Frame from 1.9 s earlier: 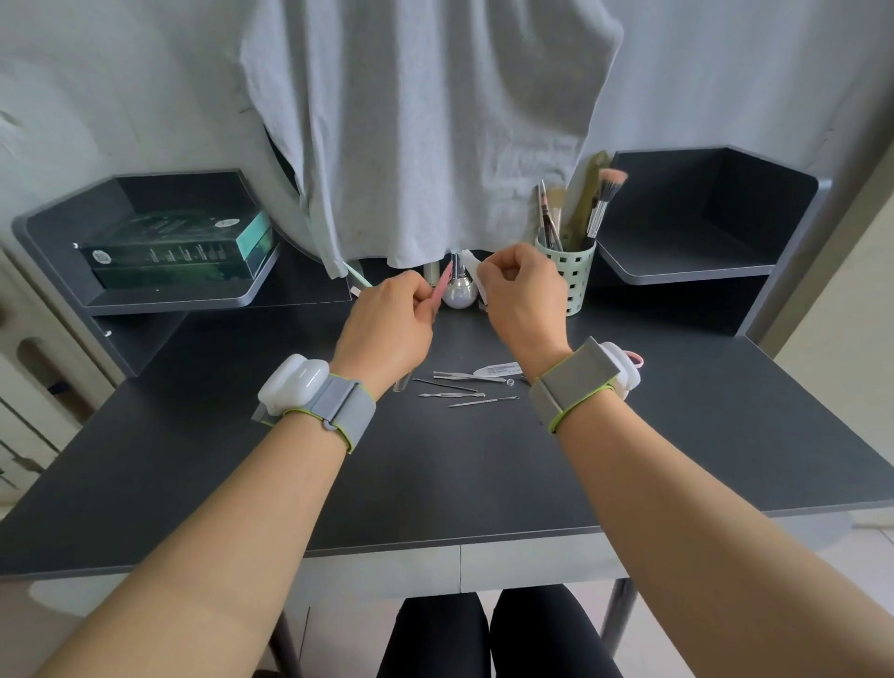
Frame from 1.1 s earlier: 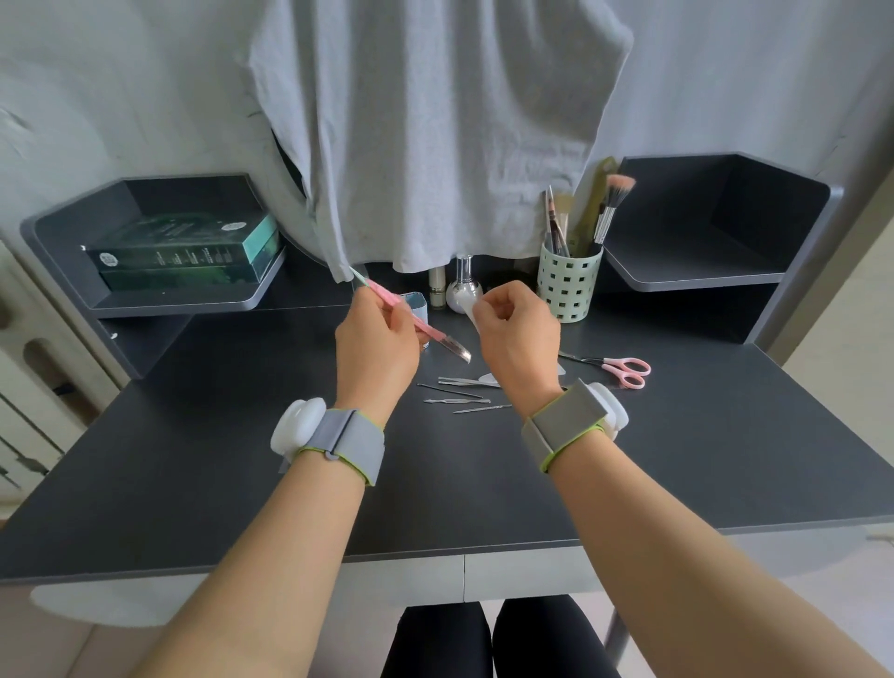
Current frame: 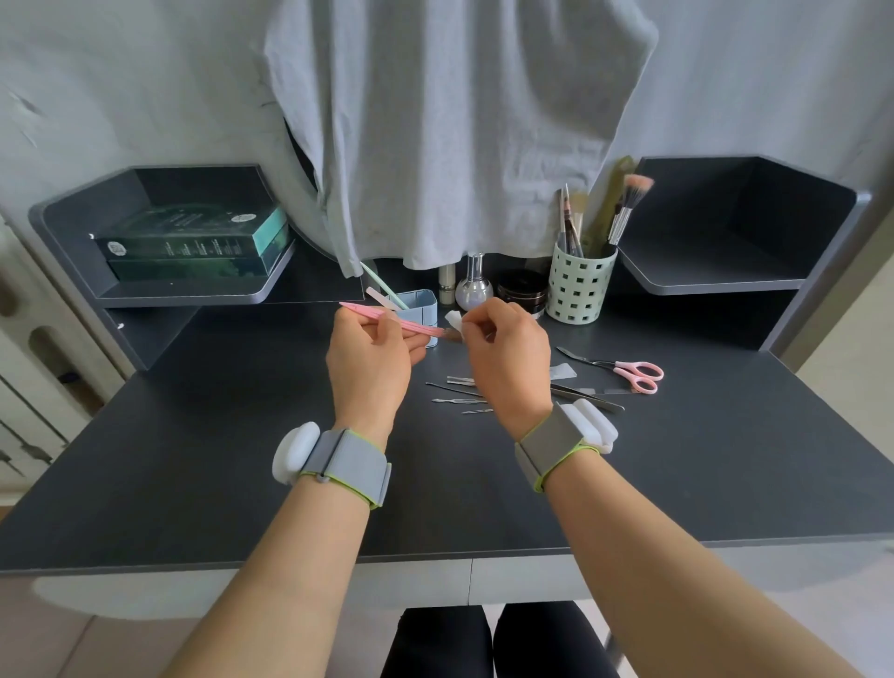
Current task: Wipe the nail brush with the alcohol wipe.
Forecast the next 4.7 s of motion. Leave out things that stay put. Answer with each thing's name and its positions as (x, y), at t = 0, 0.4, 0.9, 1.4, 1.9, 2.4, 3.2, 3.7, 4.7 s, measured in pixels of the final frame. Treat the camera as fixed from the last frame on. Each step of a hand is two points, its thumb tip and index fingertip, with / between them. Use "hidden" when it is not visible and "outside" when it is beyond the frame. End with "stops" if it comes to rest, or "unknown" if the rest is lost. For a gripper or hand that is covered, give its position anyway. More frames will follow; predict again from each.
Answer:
pink-handled metal-tipped tool: (404, 324) (401, 322) (402, 333) (402, 333) (405, 329) (398, 323) (400, 324) (399, 313) (382, 232)
white alcohol wipe: (455, 322) (468, 329) (479, 323) (476, 323) (464, 324) (437, 326) (464, 336) (473, 328) (461, 279)
left hand: (384, 317)/(383, 314) (379, 315)/(380, 312) (379, 321)/(381, 310) (384, 317)/(388, 321) (387, 309)/(388, 325) (382, 307)/(386, 322) (381, 307)/(385, 321) (376, 291)/(379, 308) (378, 209)/(374, 232)
right hand: (471, 323)/(467, 329) (486, 327)/(478, 331) (497, 319)/(489, 320) (494, 317)/(485, 317) (480, 322)/(473, 321) (441, 336)/(443, 337) (475, 342)/(474, 347) (482, 332)/(481, 339) (478, 281)/(472, 283)

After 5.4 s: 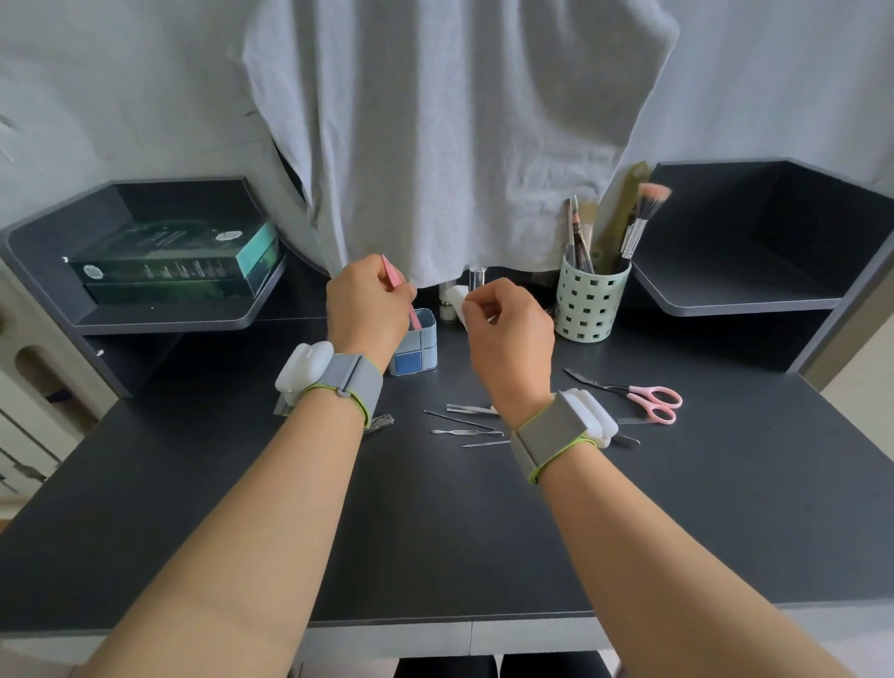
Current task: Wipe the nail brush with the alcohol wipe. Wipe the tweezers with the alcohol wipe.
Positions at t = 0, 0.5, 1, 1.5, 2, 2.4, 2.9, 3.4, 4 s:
pink-handled metal-tipped tool: (407, 303) (401, 320) (394, 340) stops
white alcohol wipe: (458, 301) (473, 302) (500, 305) (519, 313) (526, 324) (523, 330) (531, 338) (496, 359) (485, 350)
thin silver loop-tipped needle: (493, 443) (493, 443) (493, 443) (493, 443) (516, 442) (514, 432) (492, 358) (488, 352) hidden
left hand: (409, 287)/(403, 289) (405, 279)/(390, 259) (464, 313)/(468, 314) (512, 416)/(508, 420) (504, 437)/(500, 438) (498, 421)/(489, 438) (478, 360)/(485, 352) (479, 355)/(488, 356) (479, 351)/(485, 356)
right hand: (476, 304)/(471, 308) (490, 306)/(484, 308) (516, 309)/(511, 310) (538, 318)/(531, 319) (548, 332)/(540, 331) (543, 335)/(536, 335) (549, 332)/(540, 333) (496, 347)/(490, 347) (492, 359)/(484, 348)

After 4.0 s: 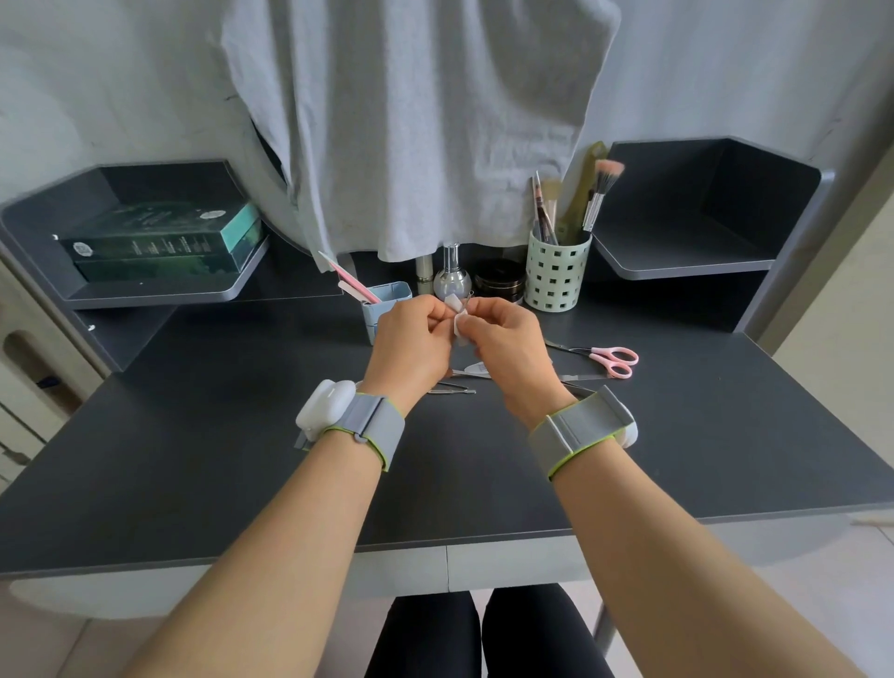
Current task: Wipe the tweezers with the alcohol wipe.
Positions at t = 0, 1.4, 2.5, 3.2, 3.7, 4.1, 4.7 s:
white alcohol wipe: (457, 315) (480, 299) (446, 320) (440, 326) (435, 333) (439, 335) (438, 315)
thin silver loop-tipped needle: hidden (448, 319) (447, 318) (439, 302) (432, 286) (409, 267) (382, 270)
left hand: (451, 314)/(456, 320) (434, 324)/(445, 328) (435, 284)/(442, 285) (424, 272)/(430, 280) (412, 245)/(420, 255) (386, 225)/(393, 237) (358, 232)/(369, 238)
right hand: (463, 323)/(456, 314) (481, 314)/(478, 311) (452, 306)/(449, 306) (443, 308)/(438, 308) (442, 322)/(438, 322) (443, 320)/(442, 325) (445, 300)/(442, 305)

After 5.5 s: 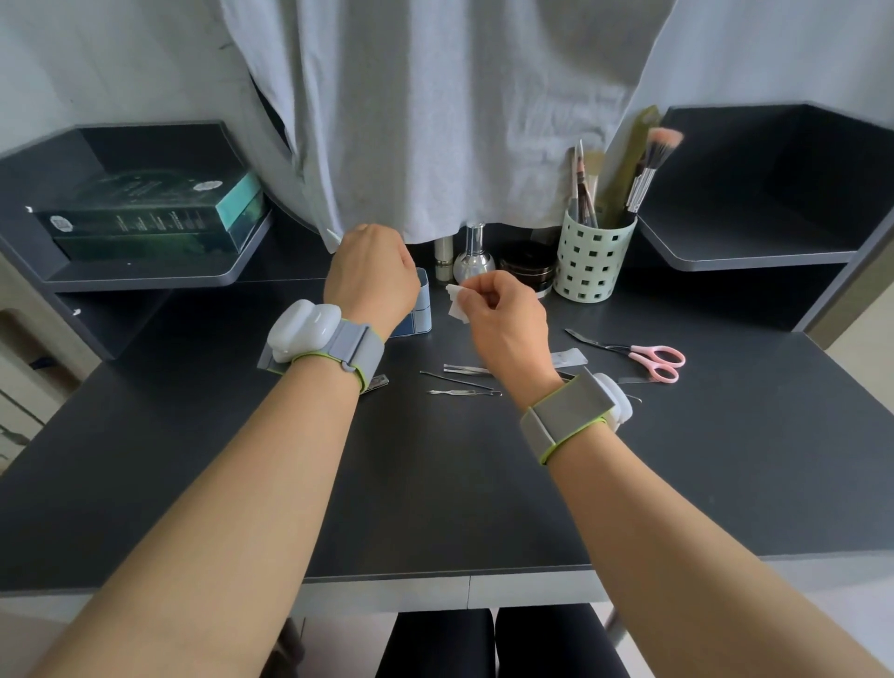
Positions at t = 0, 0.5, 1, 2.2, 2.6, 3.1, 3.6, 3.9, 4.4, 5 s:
white alcohol wipe: (457, 302) (465, 302) (479, 307) (481, 313) (498, 304) (455, 306) (466, 297) (480, 286) (463, 308) (462, 312)
silver spear-tipped metal pick: (465, 393) (465, 393) (465, 393) (471, 392) (463, 331) (461, 327) (460, 324) (462, 318) (457, 312) (458, 323)
left hand: (389, 257)/(403, 271) (418, 283)/(431, 297) (463, 380)/(460, 378) (458, 383)/(463, 387) (450, 325)/(454, 333) (448, 306)/(452, 309) (453, 313)/(453, 319) (447, 316)/(453, 320) (445, 309)/(454, 307) (441, 289)/(455, 284)
right hand: (468, 288)/(464, 288) (474, 286)/(472, 288) (489, 292)/(486, 294) (491, 297)/(488, 303) (508, 294)/(502, 298) (463, 311)/(456, 316) (475, 293)/(466, 306) (489, 288)/(483, 301) (470, 314)/(461, 320) (469, 307)/(462, 323)

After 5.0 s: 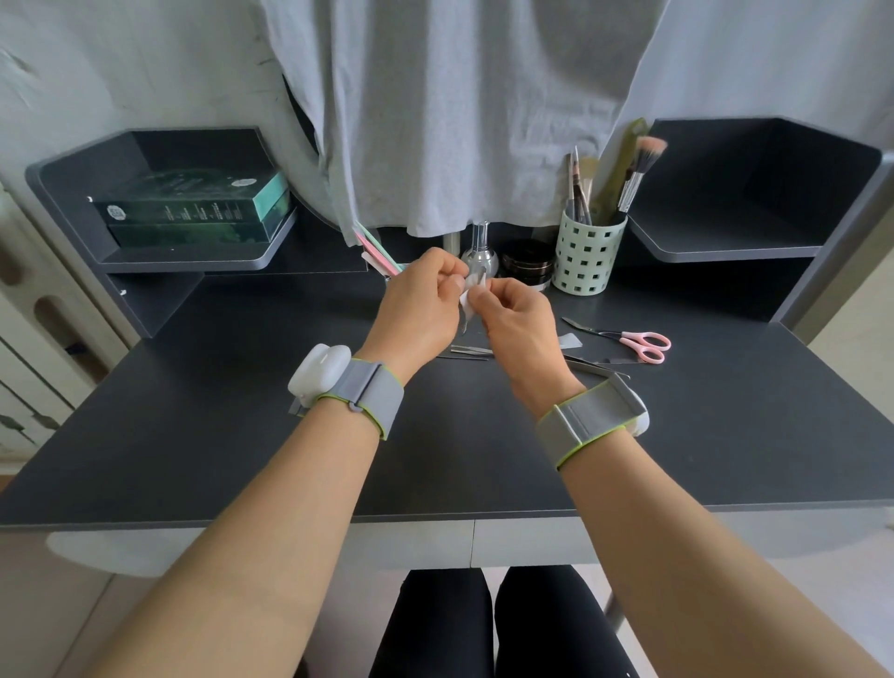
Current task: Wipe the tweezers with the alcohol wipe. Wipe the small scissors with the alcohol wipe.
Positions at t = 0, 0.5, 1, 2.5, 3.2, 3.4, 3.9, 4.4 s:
silver spear-tipped metal pick: (465, 303) (467, 308) (465, 272) hidden hidden hidden hidden hidden
left hand: (451, 272)/(463, 270) (470, 273)/(474, 280) (456, 229)/(457, 236) (401, 246)/(409, 262) (431, 291)/(443, 300) (440, 330)/(445, 330) (450, 355)/(445, 351) (445, 354)/(439, 362)

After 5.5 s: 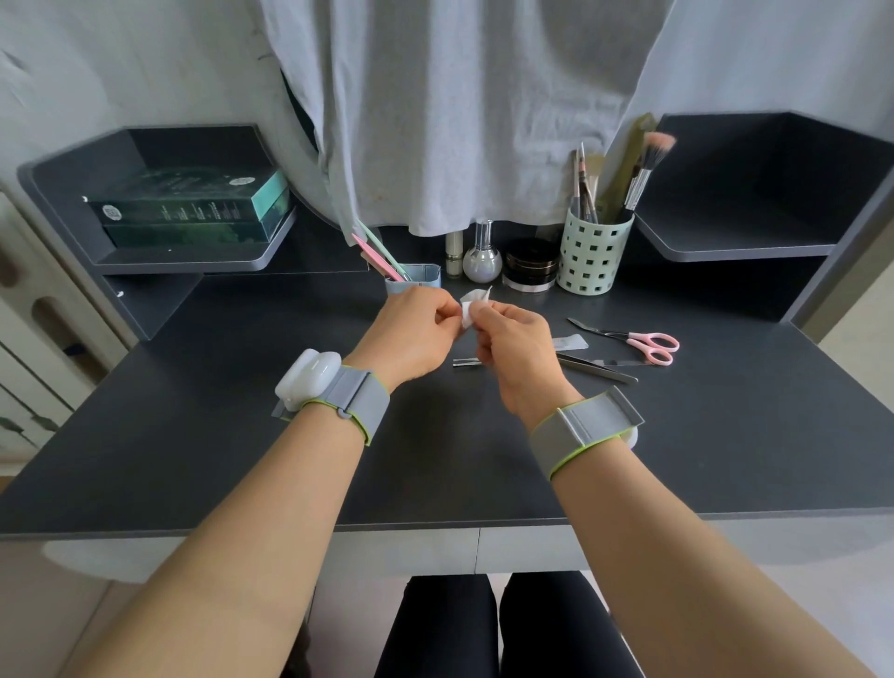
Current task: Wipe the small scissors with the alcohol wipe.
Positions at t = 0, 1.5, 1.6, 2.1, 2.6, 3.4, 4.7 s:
white alcohol wipe: (471, 306) (464, 275) (466, 273) (469, 278) (460, 292) (459, 312) (470, 299)
thin dark metal pick: (471, 308) hidden hidden (461, 293) (464, 263) (444, 248) hidden
left hand: (463, 315)/(464, 327) (462, 277)/(465, 288) (451, 268)/(462, 274) (471, 234)/(468, 251) (460, 223)/(459, 236) (428, 186)/(426, 202) (409, 240)/(414, 259)
right hand: (474, 310)/(468, 316) (470, 275)/(462, 289) (472, 271)/(467, 285) (462, 262)/(467, 286) (463, 272)/(461, 288) (468, 302)/(460, 313) (481, 289)/(473, 301)

